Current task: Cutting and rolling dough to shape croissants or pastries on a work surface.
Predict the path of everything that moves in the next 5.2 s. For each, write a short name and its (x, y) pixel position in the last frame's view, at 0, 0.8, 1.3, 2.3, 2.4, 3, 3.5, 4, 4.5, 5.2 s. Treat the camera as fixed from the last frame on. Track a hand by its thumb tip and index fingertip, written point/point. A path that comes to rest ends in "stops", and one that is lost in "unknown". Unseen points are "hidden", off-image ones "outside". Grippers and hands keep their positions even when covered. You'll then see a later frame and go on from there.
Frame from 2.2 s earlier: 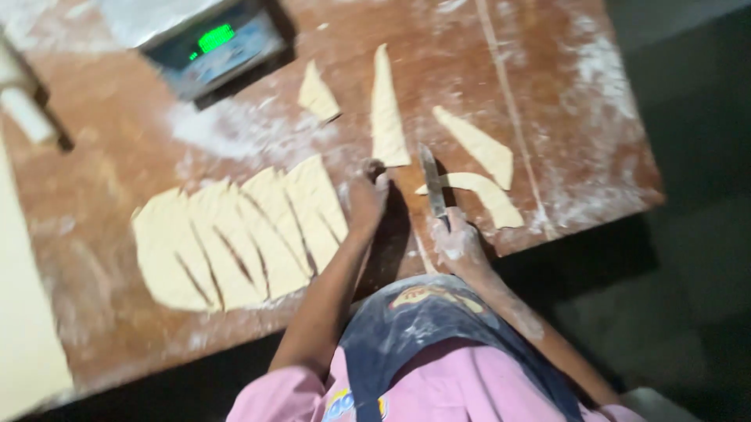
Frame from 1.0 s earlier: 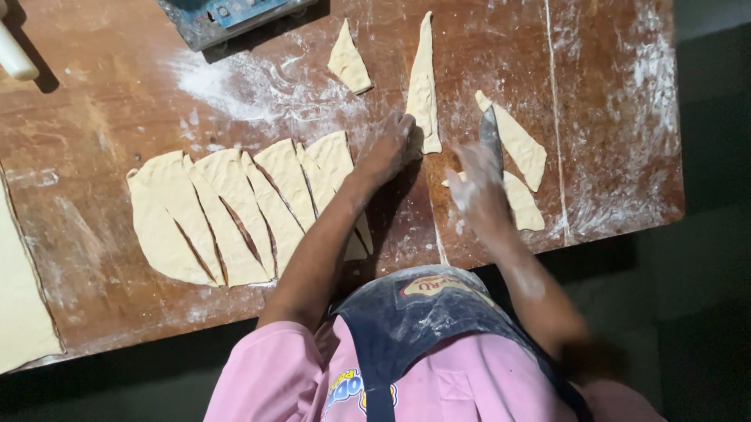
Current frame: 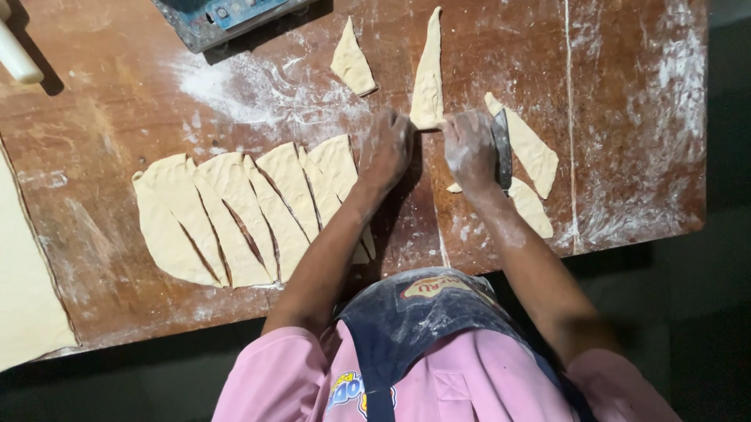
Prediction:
dough triangle for a croissant: (428, 84) (429, 68) (430, 56) (428, 56) (429, 55) (430, 22) (428, 9) outside (476, 22) outside
left hand: (409, 130)/(408, 126) (414, 94)/(413, 88) (415, 113)/(419, 69) (441, 137)/(407, 85) (444, 121)/(407, 70) (443, 83)/(403, 26) (442, 63)/(398, 2) (421, 30)/outside (457, 45)/(455, 33) (625, 29)/outside
right hand: (443, 124)/(447, 118) (455, 101)/(452, 80) (441, 111)/(444, 74) (423, 123)/(449, 74) (423, 110)/(450, 59) (421, 73)/(453, 22) (420, 53)/outside (451, 29)/outside (473, 45)/(479, 14) (656, 14)/outside

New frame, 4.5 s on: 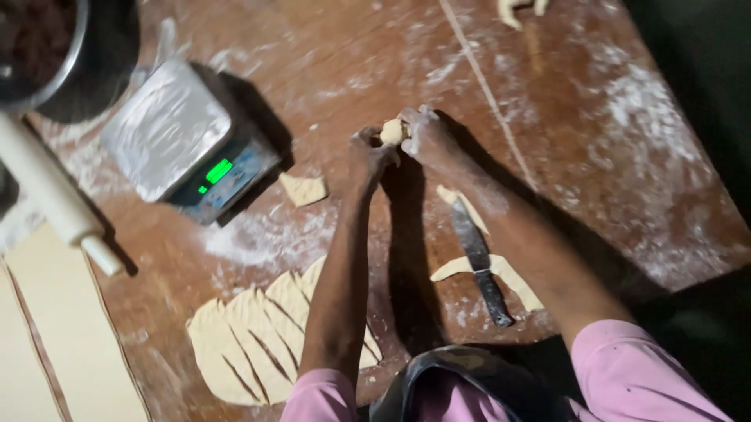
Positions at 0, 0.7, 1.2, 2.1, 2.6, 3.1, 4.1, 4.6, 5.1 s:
black-handled knife: (479, 258) (479, 258) (458, 247) (363, 251) (383, 279) stops
dough triangle for a croissant: (393, 132) (561, 53) (538, 54) (494, 56) stops
dough triangle for a croissant: (315, 275) (315, 275) (315, 275) (313, 243) (228, 190) (198, 152) (143, 83) (143, 83) (117, 110)
small dough scrap: (303, 189) (303, 189) (303, 189) (303, 189) (303, 189) (303, 189) (249, 194) (290, 243) (290, 243)
left hand: (394, 144)/(391, 133) (544, 83)/(526, 53) (384, 202)/(373, 192) (302, 247)/(306, 241) (155, 189)/(154, 180) (95, 152)/(66, 163) (244, 189)/(241, 184) (125, 164)/(128, 158) (109, 121)/(114, 120)
right hand: (408, 140)/(404, 116) (567, 65)/(579, 20) (468, 277)/(475, 252) (359, 295)/(359, 258) (282, 218)/(282, 221) (216, 111)/(225, 110) (249, 215)/(251, 209) (116, 185)/(114, 160) (110, 108)/(93, 106)

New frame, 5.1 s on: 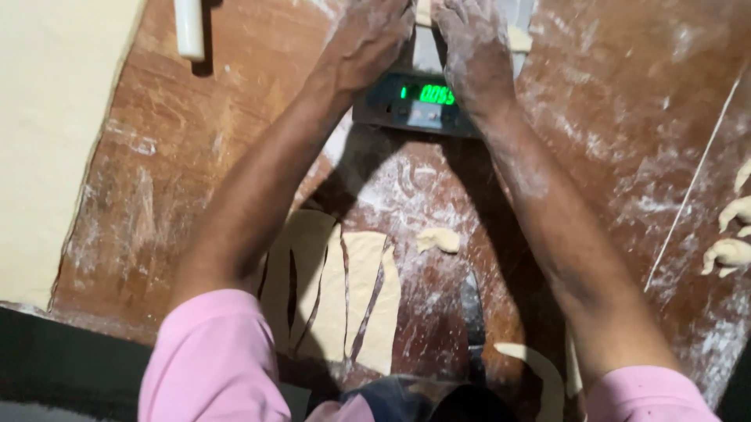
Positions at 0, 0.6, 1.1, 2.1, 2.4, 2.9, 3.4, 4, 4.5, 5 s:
black-handled knife: (473, 322) (473, 322) (473, 322) (554, 394) (515, 389) (476, 379) (521, 401) (560, 393) stops
dough triangle for a croissant: (427, 14) (482, 28) (500, 91) (537, 222) (481, 272) (482, 286) (491, 288) (481, 277) stops
left hand: (409, 14)/(406, 13) (395, 23)/(401, 3) (455, 80)/(453, 68) (540, 223)/(537, 210) (473, 321)/(471, 305) (469, 342)/(475, 330) (470, 342)/(473, 328) (462, 318)/(456, 309) (451, 317)/(454, 308) (440, 331)/(472, 316)
right hand: (452, 24)/(438, 4) (456, 46)/(437, 3) (510, 366)/(520, 349) outside outside outside/(467, 421) outside (488, 331)/(491, 324) (490, 332)/(497, 320) (493, 341)/(503, 320)

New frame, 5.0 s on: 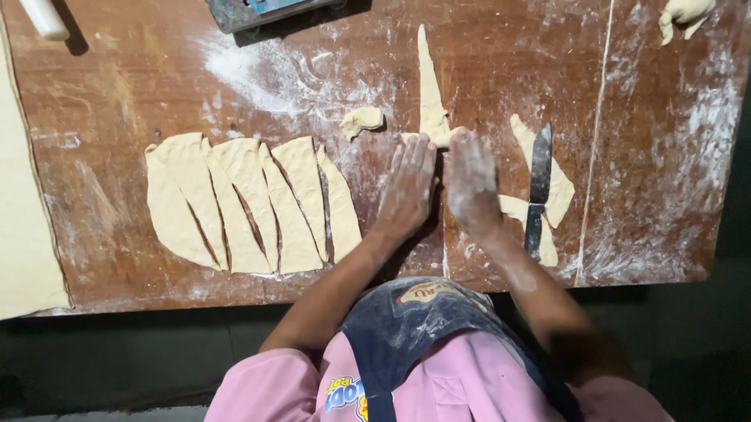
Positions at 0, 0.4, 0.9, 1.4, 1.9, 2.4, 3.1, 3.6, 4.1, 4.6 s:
dough triangle for a croissant: (432, 108) (430, 117) (426, 104) (429, 92) (434, 72) (428, 50) (431, 19) (435, 18) (644, 77) (723, 65)
left hand: (408, 172)/(425, 139) (416, 156)/(417, 126) (438, 129)/(397, 73) (440, 133)/(399, 75) (445, 124)/(405, 63) (442, 105)/(398, 45) (411, 41)/(401, 17) (419, 44)/(412, 27) (613, 92)/(602, 82) (647, 102)/(662, 83)
right hand: (464, 165)/(458, 134) (453, 154)/(448, 130) (444, 126)/(458, 74) (434, 122)/(459, 75) (444, 123)/(463, 70) (428, 98)/(462, 47) (457, 45)/(467, 12) (430, 49)/outside (611, 103)/(625, 74) (674, 99)/(717, 55)

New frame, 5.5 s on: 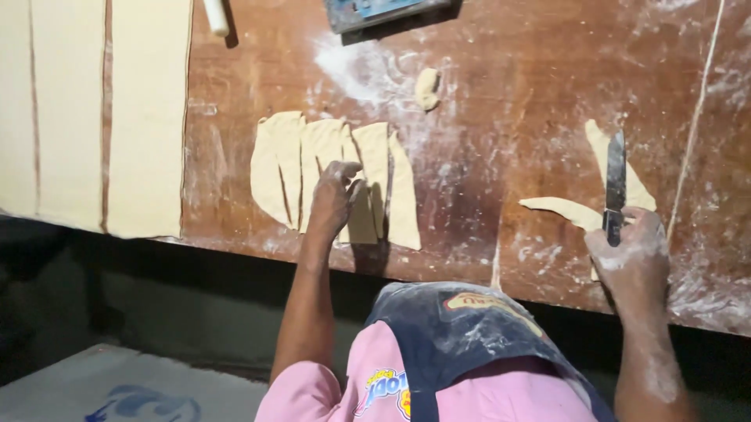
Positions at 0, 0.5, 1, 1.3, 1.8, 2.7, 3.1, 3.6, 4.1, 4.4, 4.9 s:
black-handled knife: (615, 191) (446, 187) (423, 146) (423, 146) (423, 146) (468, 196) (439, 103) (404, 102) (419, 119) stops
dough triangle for a croissant: outside (741, 14) hidden hidden hidden hidden hidden hidden hidden hidden hidden
dough triangle for a croissant: (372, 158) (386, 151) (386, 130) (379, 96) outside outside outside outside outside outside outside
small dough scrap: (427, 88) (427, 88) (427, 88) (427, 88) (427, 88) (435, 69) (428, 77) (422, 74) stops
left hand: (361, 178)/(358, 164) (381, 127)/(374, 104) (374, 138)/(374, 117) (336, 58)/(339, 40) outside (437, 85)/(421, 77) (418, 91)/(409, 76) (393, 105)/(389, 96) outside outside outside
right hand: (590, 228)/(620, 209) (483, 219)/(501, 196) (411, 178)/(422, 134) (386, 129)/(381, 129) outside (471, 230)/(486, 213) (454, 149)/(455, 148) (415, 115)/(423, 84) outside outside outside

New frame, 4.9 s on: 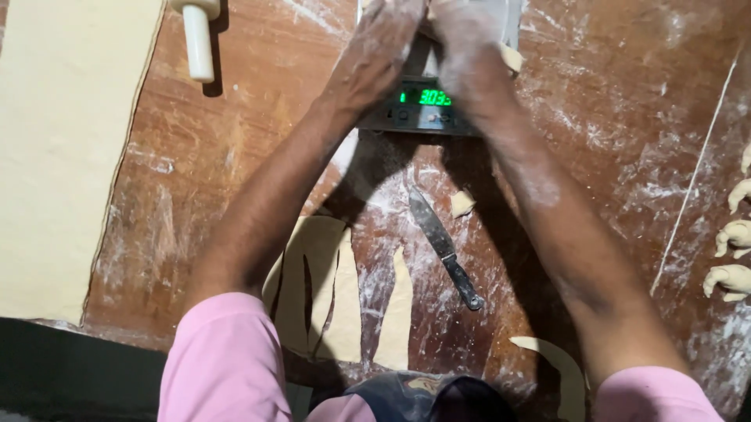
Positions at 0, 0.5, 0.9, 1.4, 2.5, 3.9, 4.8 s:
black-handled knife: (446, 249) (446, 249) (435, 260) (511, 355) (575, 412) (581, 404) (584, 421)
dough triangle for a croissant: (432, 23) (436, 37) (433, 32) (436, 44) (500, 242) (502, 291) (491, 284)
left hand: (397, 34)/(412, 11) (386, 22)/outside (403, 17)/outside (430, 51)/(439, 14) (511, 321)/(511, 307) (513, 387)/(509, 367) (488, 360)/(484, 354)
right hand: (459, 40)/(444, 8) (516, 130)/(512, 101) (453, 312)/(461, 283) (522, 389)/(522, 377) outside outside/(591, 419) (533, 384)/(536, 380)

